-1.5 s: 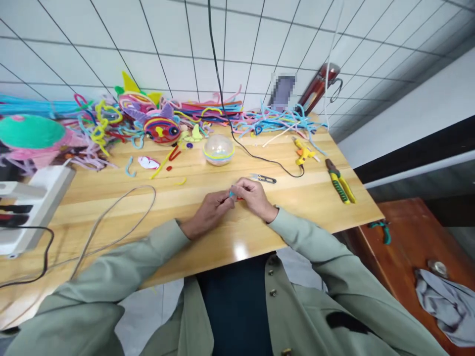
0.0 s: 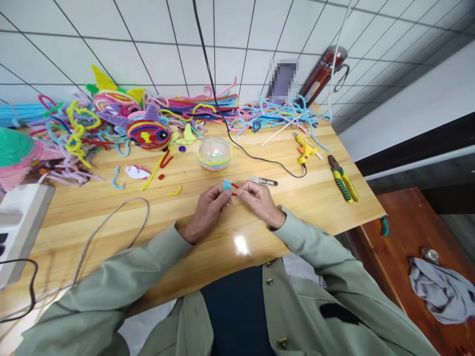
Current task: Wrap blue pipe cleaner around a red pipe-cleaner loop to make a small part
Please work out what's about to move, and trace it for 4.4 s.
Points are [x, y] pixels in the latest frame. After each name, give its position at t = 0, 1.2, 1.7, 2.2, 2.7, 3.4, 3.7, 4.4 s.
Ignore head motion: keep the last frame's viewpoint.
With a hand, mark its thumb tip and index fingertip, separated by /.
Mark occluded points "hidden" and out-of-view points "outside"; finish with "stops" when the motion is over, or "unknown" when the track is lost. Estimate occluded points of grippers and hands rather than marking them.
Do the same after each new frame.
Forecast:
red pipe-cleaner loop with blue strips: [230, 187] [233, 189] [235, 190] [235, 187] [239, 189] [237, 185] [241, 202] [235, 185]
left hand: [233, 190]/[228, 201] [228, 185]/[225, 191] [231, 191]/[227, 193] [234, 192]/[229, 190] [234, 192]/[231, 196] [231, 191]/[228, 188] [233, 197]/[233, 194] [231, 191]/[230, 196]
right hand: [235, 189]/[240, 198] [229, 189]/[232, 193] [228, 190]/[234, 196] [230, 188]/[236, 192] [230, 191]/[238, 193] [231, 190]/[235, 192] [243, 196]/[234, 196] [231, 189]/[243, 198]

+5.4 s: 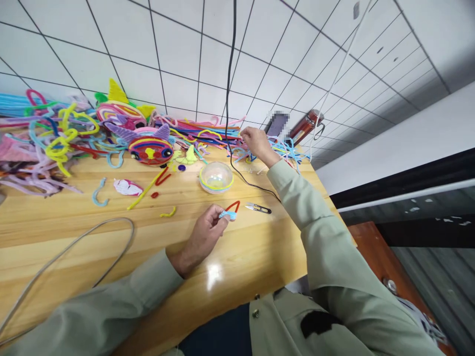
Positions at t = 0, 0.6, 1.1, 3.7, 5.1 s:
red pipe-cleaner loop with blue strips: [231, 212] [236, 218] [237, 219] [194, 103] [224, 218]
left hand: [232, 216]/[227, 220] [235, 221]/[230, 227] [235, 222]/[231, 228] [197, 109]/[195, 108] [231, 223]/[224, 226]
right hand: [246, 136]/[239, 137] [237, 135]/[234, 135] [235, 134]/[233, 135] [320, 143]/[316, 146] [240, 211]/[240, 214]

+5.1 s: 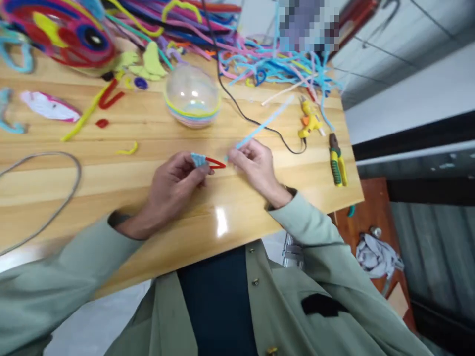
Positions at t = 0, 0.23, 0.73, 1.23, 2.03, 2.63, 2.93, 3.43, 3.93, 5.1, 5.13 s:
red pipe-cleaner loop with blue strips: [206, 162] [209, 162] [206, 169] [211, 166] [199, 157] [197, 152] [200, 153] stops
long light-blue pipe cleaner: [261, 127] [223, 138] stops
yellow hot glue gun: [309, 120] [309, 120] hidden hidden [263, 146] [258, 150] [249, 154] stops
left hand: [215, 168]/[207, 172] [214, 172]/[212, 171] [217, 180]/[203, 175] [212, 173]/[209, 175] [194, 161]/[194, 169] [194, 155]/[193, 162] [194, 159]/[195, 165] stops
right hand: [226, 152]/[232, 160] [238, 147]/[246, 161] unknown

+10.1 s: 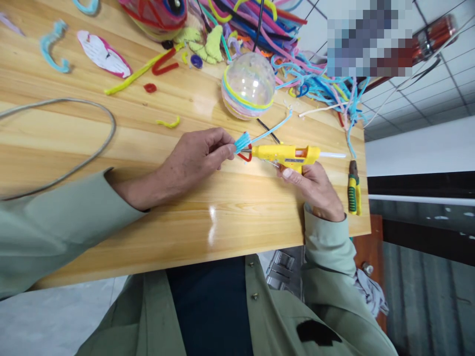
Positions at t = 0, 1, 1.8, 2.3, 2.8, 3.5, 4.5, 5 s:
red pipe-cleaner loop with blue strips: [243, 145] [243, 146] [243, 148] [220, 116] [225, 113] [240, 147] stops
long light-blue pipe cleaner: [269, 132] [269, 132] [269, 132] [251, 146] [271, 165] [278, 151] [273, 154] [274, 153]
yellow hot glue gun: [287, 155] [307, 151] [335, 141] stops
left hand: [231, 150]/[232, 157] [232, 150]/[231, 157] [236, 151]/[229, 157] [219, 112]/[206, 127] [221, 124]/[208, 127] [248, 147]/[235, 146] [249, 150]/[235, 147] [249, 152]/[235, 148]
right hand: [280, 171]/[273, 170] [306, 168]/[291, 171] [342, 128]/[337, 144] [234, 155]/[225, 153] [259, 161]/[245, 166] [252, 146]/[255, 153] stops

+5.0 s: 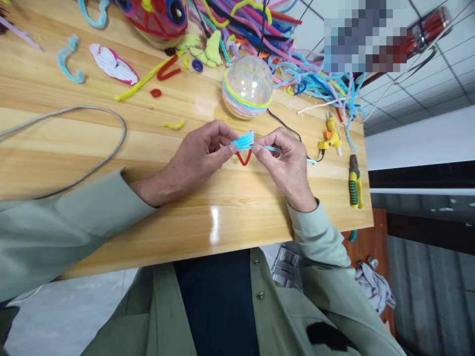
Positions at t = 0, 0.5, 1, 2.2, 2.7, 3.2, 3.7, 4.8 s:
long light-blue pipe cleaner: [274, 149] [273, 149] [273, 150] [274, 152] [278, 148] [279, 147] [280, 149] [296, 154]
right hand: [249, 143]/[255, 153] [248, 144]/[255, 153] [248, 143]/[256, 153] [253, 148]/[255, 145] [243, 161]/[258, 178] [251, 149]/[249, 152] [254, 146]/[252, 139] [252, 148]/[264, 152]

